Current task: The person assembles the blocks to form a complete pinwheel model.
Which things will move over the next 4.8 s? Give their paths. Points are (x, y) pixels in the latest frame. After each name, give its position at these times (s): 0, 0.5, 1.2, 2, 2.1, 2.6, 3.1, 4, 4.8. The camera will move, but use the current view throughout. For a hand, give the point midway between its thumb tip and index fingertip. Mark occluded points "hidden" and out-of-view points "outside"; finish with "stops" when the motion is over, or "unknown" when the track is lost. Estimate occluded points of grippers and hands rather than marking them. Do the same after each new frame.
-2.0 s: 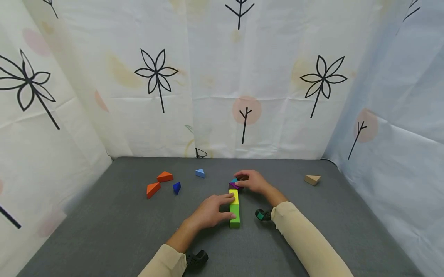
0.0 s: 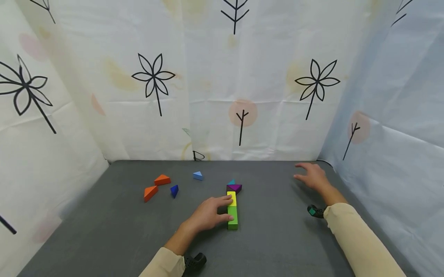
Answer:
natural wood triangular block: (309, 180) (309, 180) (308, 179) (289, 168) (286, 167) (272, 164) (259, 164) (240, 171) (234, 174)
right hand: (295, 172) (305, 179) (310, 180) (290, 169) (287, 167) (273, 165) (259, 164) (240, 170) (234, 172)

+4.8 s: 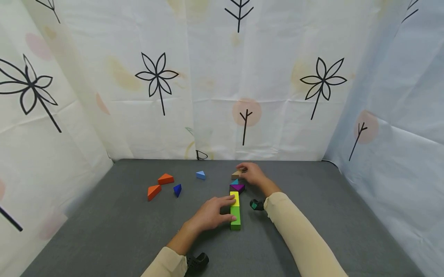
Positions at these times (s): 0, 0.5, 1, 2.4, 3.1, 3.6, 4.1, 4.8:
right hand: (237, 172) (240, 174) (236, 176) (235, 178) (240, 175) (242, 191) (234, 203) (233, 210)

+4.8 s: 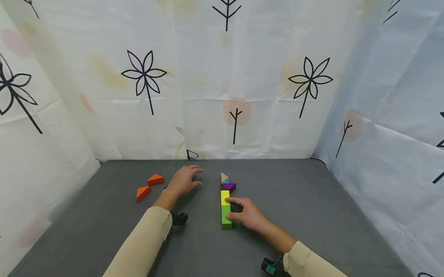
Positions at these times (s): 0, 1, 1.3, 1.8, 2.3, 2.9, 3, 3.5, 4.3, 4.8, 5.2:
light blue triangular block: (194, 177) (193, 174) (195, 174) (204, 173) (213, 180) (216, 180) stops
left hand: (201, 179) (193, 175) (195, 174) (204, 174) (214, 181) (216, 181) (215, 181) (215, 180) (213, 177) (195, 167) (177, 166)

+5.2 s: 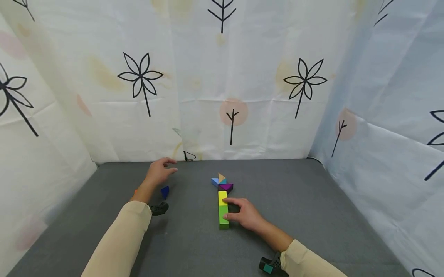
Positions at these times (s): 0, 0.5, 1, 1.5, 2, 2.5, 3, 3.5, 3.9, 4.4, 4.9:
orange triangular block: (153, 181) (153, 181) (153, 181) (155, 179) (165, 168) (179, 164) (193, 174) (205, 183) (209, 183) stops
left hand: (175, 167) (161, 174) (156, 176) (154, 177) (164, 167) (179, 163) (194, 173) (207, 182) (210, 182) stops

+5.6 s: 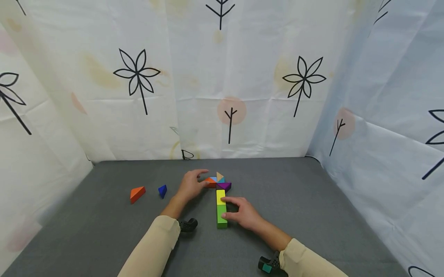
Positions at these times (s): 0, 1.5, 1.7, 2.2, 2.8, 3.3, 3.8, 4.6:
dark blue triangular block: (162, 190) (162, 190) (162, 190) (162, 189) (172, 182) (184, 179) (195, 182) (207, 189)
left hand: (207, 177) (170, 190) (167, 189) (164, 191) (176, 183) (186, 181) (198, 184) (210, 192)

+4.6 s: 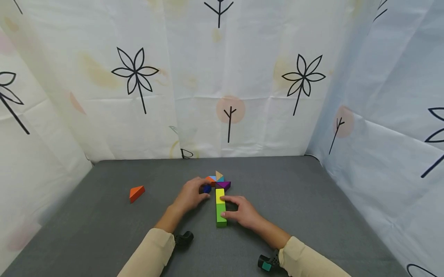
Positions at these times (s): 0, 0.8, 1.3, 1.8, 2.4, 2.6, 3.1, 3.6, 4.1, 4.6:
left hand: (210, 192) (210, 190) (210, 190) (211, 189) (201, 184) (193, 181) (161, 181) (142, 187) (135, 192) (135, 192)

